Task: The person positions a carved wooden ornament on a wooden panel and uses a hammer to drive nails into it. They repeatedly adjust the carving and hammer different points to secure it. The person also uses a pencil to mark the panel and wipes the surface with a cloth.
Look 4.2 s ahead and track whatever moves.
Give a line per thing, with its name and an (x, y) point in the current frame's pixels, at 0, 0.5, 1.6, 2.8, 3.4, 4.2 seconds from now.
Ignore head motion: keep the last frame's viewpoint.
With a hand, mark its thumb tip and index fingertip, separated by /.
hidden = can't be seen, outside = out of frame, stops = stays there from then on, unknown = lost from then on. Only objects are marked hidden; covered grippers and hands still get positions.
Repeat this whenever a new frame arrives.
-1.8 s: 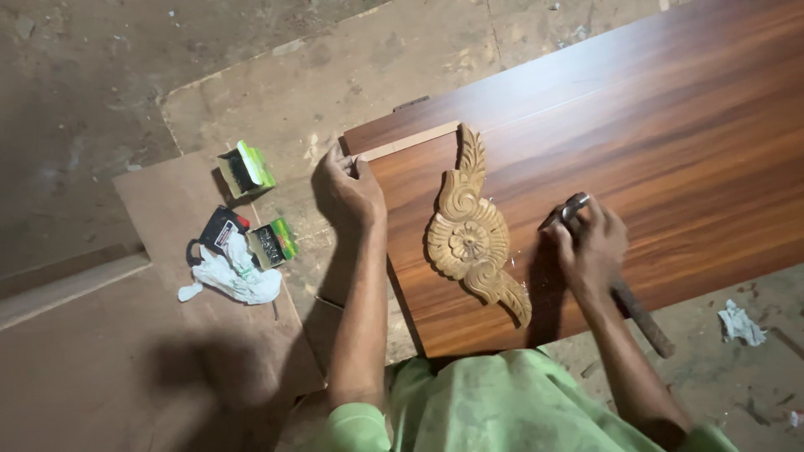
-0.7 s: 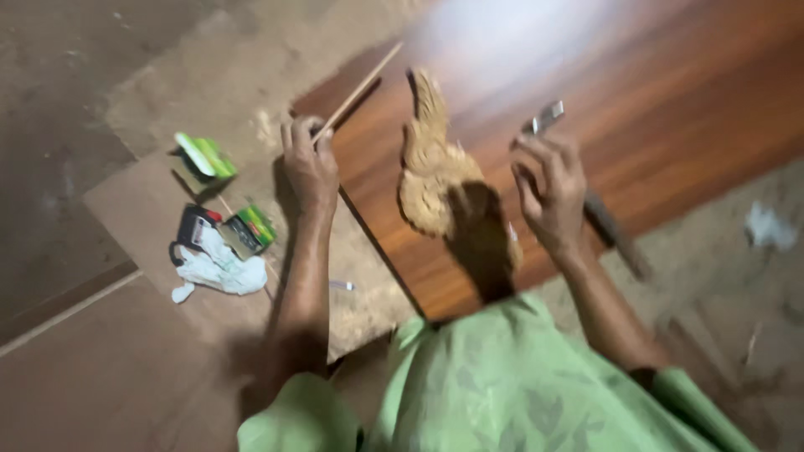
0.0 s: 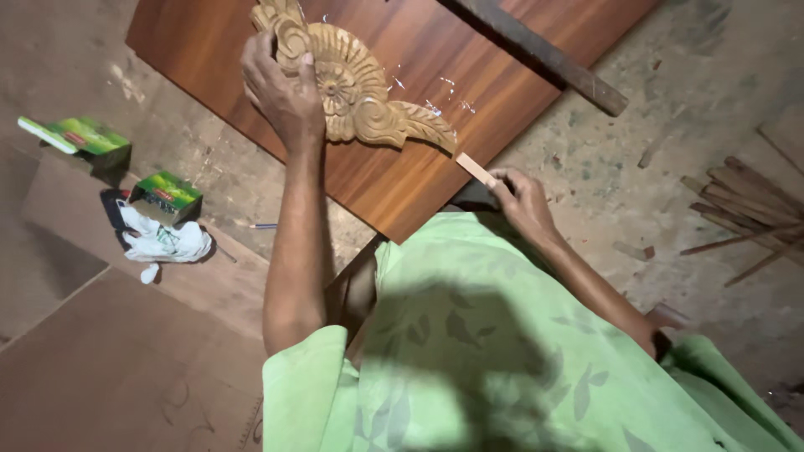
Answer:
thin flat wooden strip: (495, 185) (489, 183) outside outside outside hidden
left hand: (309, 58)/(267, 30) (308, 55)/(272, 28) (212, 35)/(149, 23) (213, 36)/(152, 23) (206, 34)/(146, 20) (208, 31)/(151, 17)
right hand: (493, 184)/(491, 181) (482, 177)/(482, 175) outside outside outside unknown

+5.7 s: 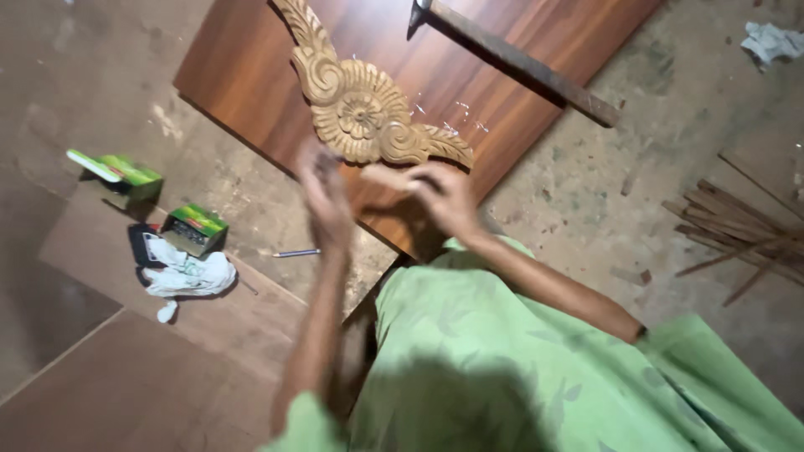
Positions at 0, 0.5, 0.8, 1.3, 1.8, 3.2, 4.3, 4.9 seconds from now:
thin flat wooden strip: (394, 180) (291, 214) (287, 205) (281, 190) stops
crumpled white cloth: (188, 272) (188, 272) (188, 272) (173, 271) (335, 211) (427, 72) (468, 106) (487, 145)
left hand: (323, 164)/(302, 144) (237, 189)/(225, 181) (263, 219)/(264, 222) (197, 268)/(147, 300) (349, 244)/(305, 243) (359, 141)/(314, 144) (358, 145)/(318, 145) (375, 163)/(338, 159)
right hand: (416, 190)/(411, 182) (453, 107)/(422, 97) (466, 128)/(436, 125) (479, 177)/(455, 160) (381, 245)/(354, 194) (423, 93)/(424, 84) (487, 136)/(466, 124) (498, 167)/(486, 149)

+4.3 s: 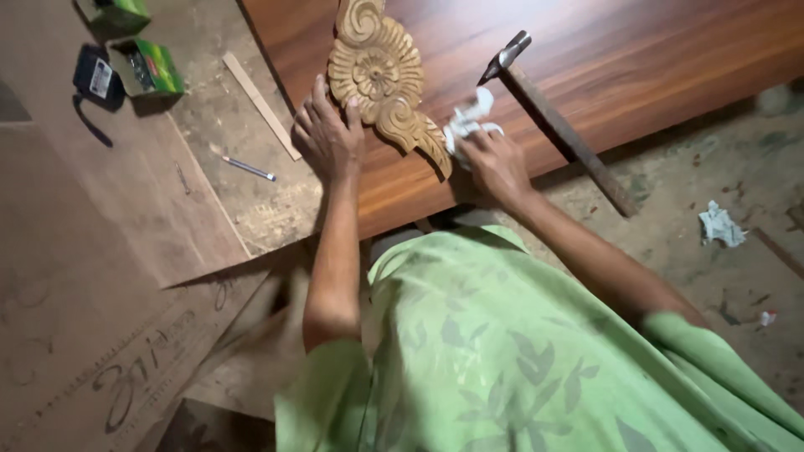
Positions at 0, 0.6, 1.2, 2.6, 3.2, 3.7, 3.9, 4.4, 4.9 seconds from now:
hammer with wooden handle: (560, 129) (560, 129) (560, 129) (516, 133) (473, 96) (564, 120) (463, 105) (456, 87) (410, 119)
crumpled white cloth: (467, 127) (465, 166) (209, 215) (186, 206) stops
left hand: (355, 102)/(318, 80) (360, 126)/(329, 101) (208, 206)/(165, 203) (330, 125)/(298, 94) (392, 87)/(325, 53) (391, 89)/(326, 57) (392, 89)/(324, 54) (390, 87)/(317, 56) (386, 110)/(318, 98)
right hand: (469, 161)/(457, 141) (464, 191)/(461, 169) (429, 200)/(439, 203) (517, 149)/(532, 117) (490, 132)/(480, 110) (507, 134)/(506, 107) (483, 129)/(474, 103) (477, 133)/(478, 94) (450, 148)/(432, 116)

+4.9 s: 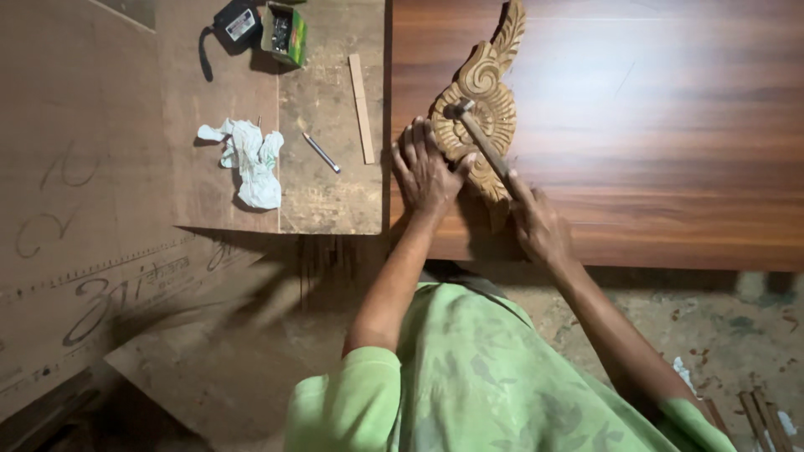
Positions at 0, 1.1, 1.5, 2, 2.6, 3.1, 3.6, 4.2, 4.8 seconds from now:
hammer with wooden handle: (499, 167) (575, 158) (534, 160) (551, 152) (548, 204) (536, 194) (525, 202) (524, 214) (565, 188)
crumpled white cloth: (250, 159) (250, 159) (250, 159) (250, 159) (250, 159) (203, 117) (195, 142) (212, 80) (237, 84)
thin metal nail punch: (256, 125) (256, 125) (256, 125) (256, 125) (256, 125) (256, 125) hidden hidden (407, 112)
left hand: (474, 152)/(422, 117) (475, 154)/(423, 119) (474, 152)/(419, 117) (458, 155)/(423, 124) (298, 139)/(282, 112) (232, 128)/(220, 100) (261, 128)/(255, 120) (288, 98)/(282, 80) (416, 101)/(422, 88)
right hand: (517, 206)/(515, 173) (534, 195)/(529, 172) (533, 191)/(531, 177) (551, 206)/(566, 170) (532, 242)/(563, 215) (514, 233)/(551, 212) (506, 235)/(539, 212) (500, 242)/(535, 223) (545, 219)/(574, 193)

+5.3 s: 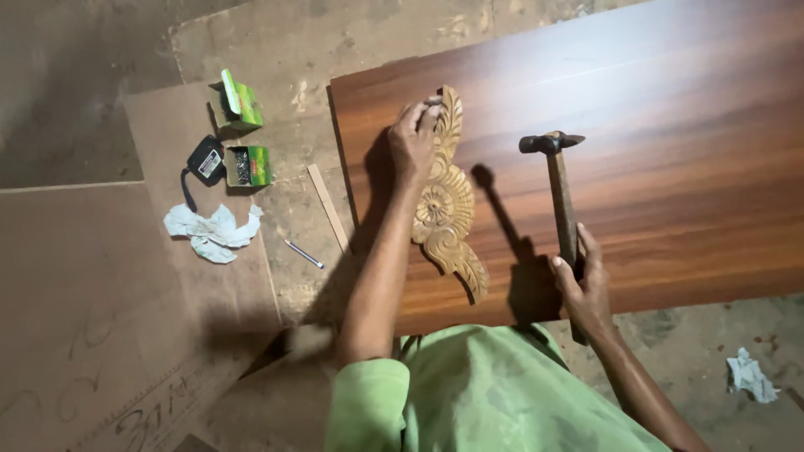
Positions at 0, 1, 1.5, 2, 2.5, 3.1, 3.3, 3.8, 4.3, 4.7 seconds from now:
hammer with wooden handle: (564, 226) (540, 149) (546, 129) (543, 150) (535, 157) (559, 211) (549, 229) (545, 258) (538, 249) (538, 251)
thin metal nail punch: (436, 105) (446, 108) (449, 93) (449, 108) (445, 104) (400, 147) (439, 189) (459, 196) stops
left hand: (434, 112)/(434, 104) (442, 111)/(445, 104) (442, 112)/(444, 100) (435, 110)/(444, 101) (443, 114)/(442, 99) (403, 158)/(405, 149) (435, 191)/(438, 184) (455, 203)/(457, 187) (447, 198)/(457, 185) (449, 198)/(454, 190)
right hand: (557, 261)/(580, 224) (549, 167)/(533, 133) (556, 167)/(551, 125) (551, 168)/(532, 134) (550, 176)/(539, 140) (558, 253)/(578, 217) (552, 269)/(568, 235) (559, 289)/(562, 261) (554, 272)/(547, 244) (559, 280)/(551, 253)

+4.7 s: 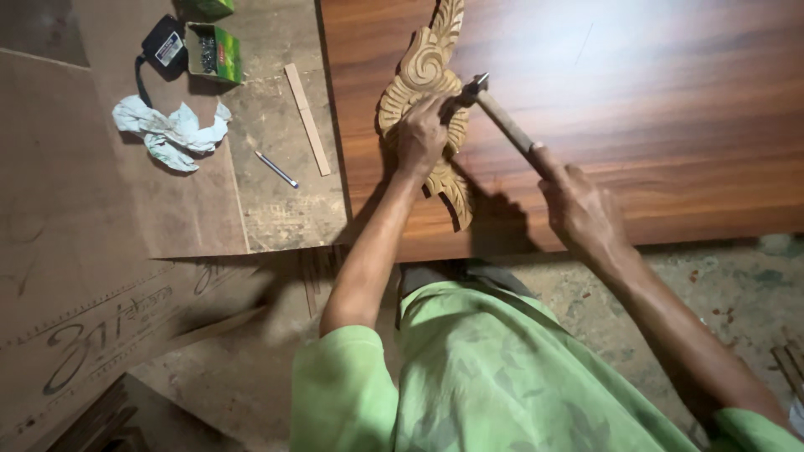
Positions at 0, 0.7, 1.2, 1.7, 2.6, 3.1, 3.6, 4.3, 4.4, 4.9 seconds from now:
hammer with wooden handle: (534, 153) (533, 148) (539, 142) (550, 144) (563, 144) (510, 151) (463, 142) (470, 133) (502, 111) (475, 128)
thin metal nail punch: (454, 102) (450, 97) (453, 97) (452, 96) (364, 82) (385, 97) (391, 97) (384, 100) (386, 101) (393, 95)
left hand: (438, 108)/(444, 97) (441, 103)/(447, 89) (436, 104)/(449, 88) (450, 106)/(452, 89) (364, 86)/(366, 75) (383, 105)/(381, 91) (375, 115)/(390, 110) (378, 110)/(380, 94) stops
right hand: (553, 185)/(548, 154) (546, 180)/(546, 144) (550, 179)/(537, 145) (562, 184)/(576, 147) (567, 198)/(584, 148) (523, 194)/(530, 150) (478, 169)/(467, 131) (493, 171)/(486, 134) (512, 165)/(505, 144) (502, 172)/(497, 128)

